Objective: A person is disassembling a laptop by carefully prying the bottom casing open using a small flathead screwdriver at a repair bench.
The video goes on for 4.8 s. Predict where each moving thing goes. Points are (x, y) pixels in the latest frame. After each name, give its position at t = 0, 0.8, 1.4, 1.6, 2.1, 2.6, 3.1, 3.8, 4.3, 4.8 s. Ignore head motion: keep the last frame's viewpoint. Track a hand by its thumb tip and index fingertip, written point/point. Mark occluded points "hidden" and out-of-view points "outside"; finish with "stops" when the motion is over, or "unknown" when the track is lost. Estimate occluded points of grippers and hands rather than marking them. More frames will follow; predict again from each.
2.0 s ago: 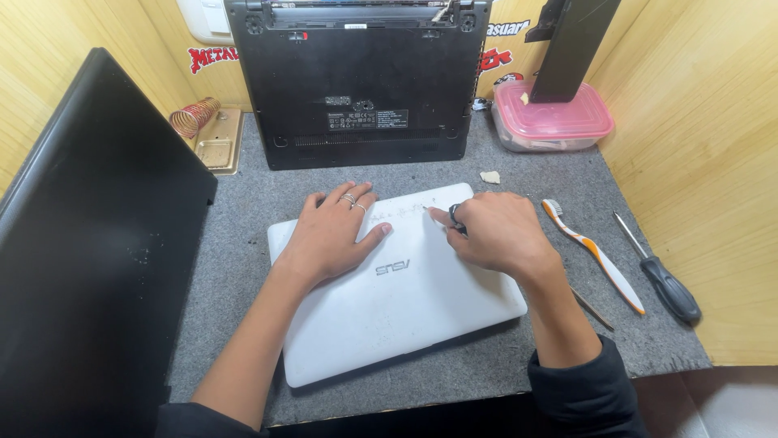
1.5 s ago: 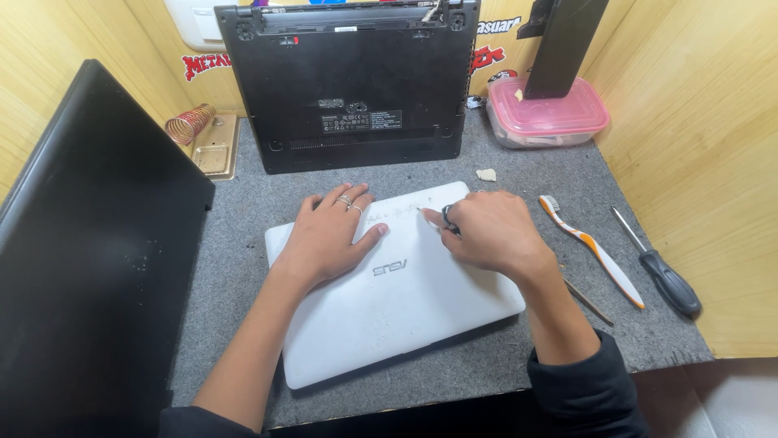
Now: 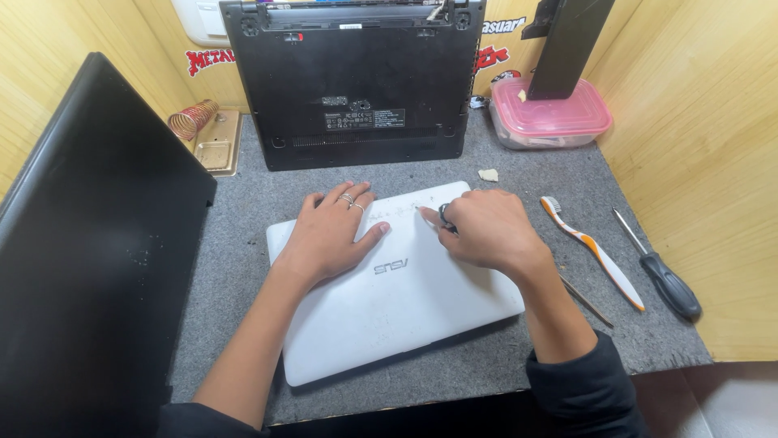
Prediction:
small blue screwdriver with red cap: (445, 223) (444, 224) (442, 224) (442, 224) (470, 181) (474, 175) (471, 175) (472, 181) (469, 214) (463, 217)
left hand: (384, 225)/(374, 198) (384, 225)/(374, 198) (384, 225)/(374, 198) (385, 225)/(373, 198) (386, 228)/(378, 195) (414, 237)/(416, 210) (412, 249)/(419, 214) (380, 217)/(379, 193) (393, 229)/(397, 197) (393, 229)/(397, 197)
right hand: (446, 231)/(464, 244) (445, 235)/(464, 247) (443, 232)/(463, 244) (445, 234)/(462, 244) (466, 185)/(464, 174) (469, 173)/(460, 146) (466, 180)/(461, 146) (468, 186)/(463, 173) (474, 218)/(469, 212) (461, 212)/(474, 227)

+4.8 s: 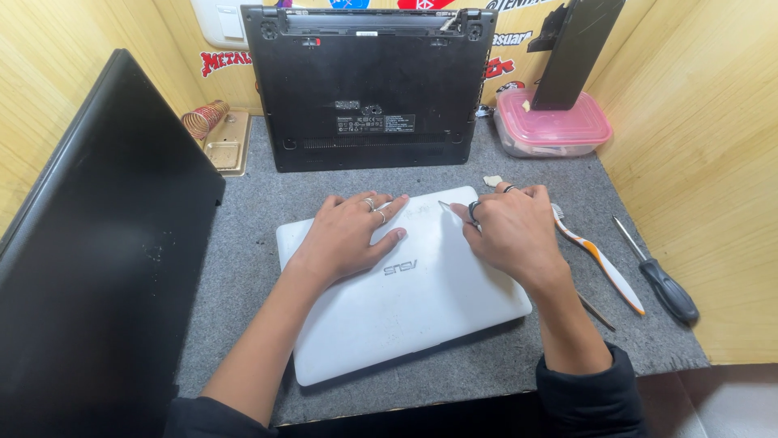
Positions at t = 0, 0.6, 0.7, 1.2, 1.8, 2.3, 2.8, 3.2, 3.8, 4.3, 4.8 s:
small blue screwdriver with red cap: (469, 221) (469, 222) (467, 222) (473, 217) (434, 208) (432, 202) (464, 200) (483, 213) (466, 238) (472, 243) (473, 241)
left hand: (401, 232)/(404, 201) (400, 232)/(403, 201) (400, 232)/(403, 201) (401, 233)/(403, 200) (388, 184)/(386, 166) (377, 179)/(381, 190) (389, 186)/(388, 201) (400, 210)/(388, 201) (396, 224)/(389, 204) stops
right hand: (467, 216)/(479, 232) (469, 222)/(478, 233) (467, 220)/(477, 232) (475, 227)/(480, 231) (436, 213)/(420, 194) (442, 212)/(435, 185) (465, 200)/(456, 192) (476, 213)/(472, 203) (468, 245)/(467, 238) (469, 246)/(465, 233) (468, 242)/(461, 231)

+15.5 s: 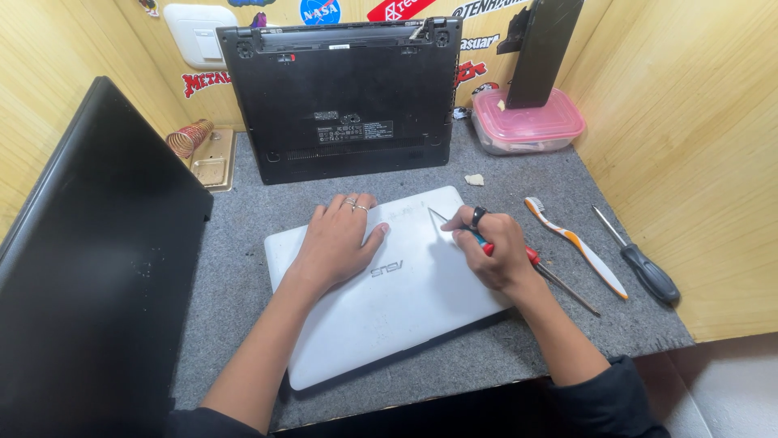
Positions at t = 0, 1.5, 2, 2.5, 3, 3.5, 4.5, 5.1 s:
small blue screwdriver with red cap: (463, 232) (455, 233) (481, 203) (485, 198) (509, 185) (549, 269) (542, 299) (532, 299)
left hand: (381, 226)/(372, 208) (381, 225)/(373, 208) (325, 183)/(319, 205) (332, 183)/(328, 209) (466, 401)/(482, 304) (396, 251)/(384, 203) stops
right hand: (458, 232)/(451, 235) (448, 232)/(438, 235) (471, 202)/(465, 194) (476, 198)/(472, 190) (499, 190)/(496, 177) (539, 259)/(521, 252) (540, 275)/(524, 293) (526, 277)/(516, 295)

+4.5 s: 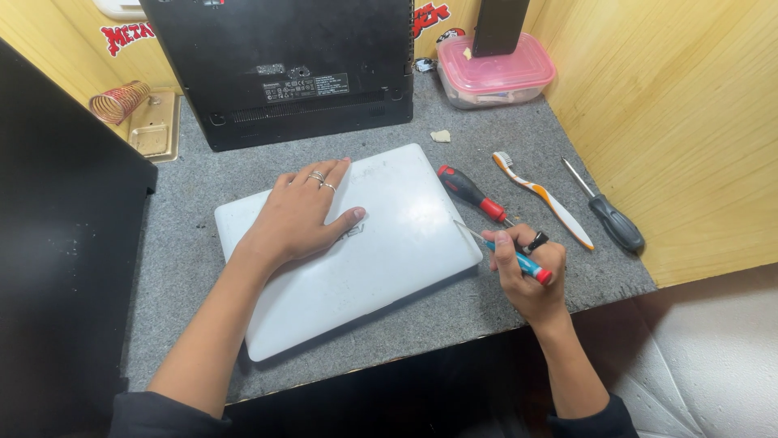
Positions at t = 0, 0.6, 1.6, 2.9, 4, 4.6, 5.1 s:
small blue screwdriver with red cap: (507, 253) (497, 254) (499, 248) (493, 249) (491, 234) stops
right hand: (504, 229)/(490, 249) (491, 232)/(482, 251) (494, 222)/(482, 245) (489, 223)/(476, 243) (483, 210)/(475, 245) (479, 217)/(473, 243) (481, 213)/(475, 236)

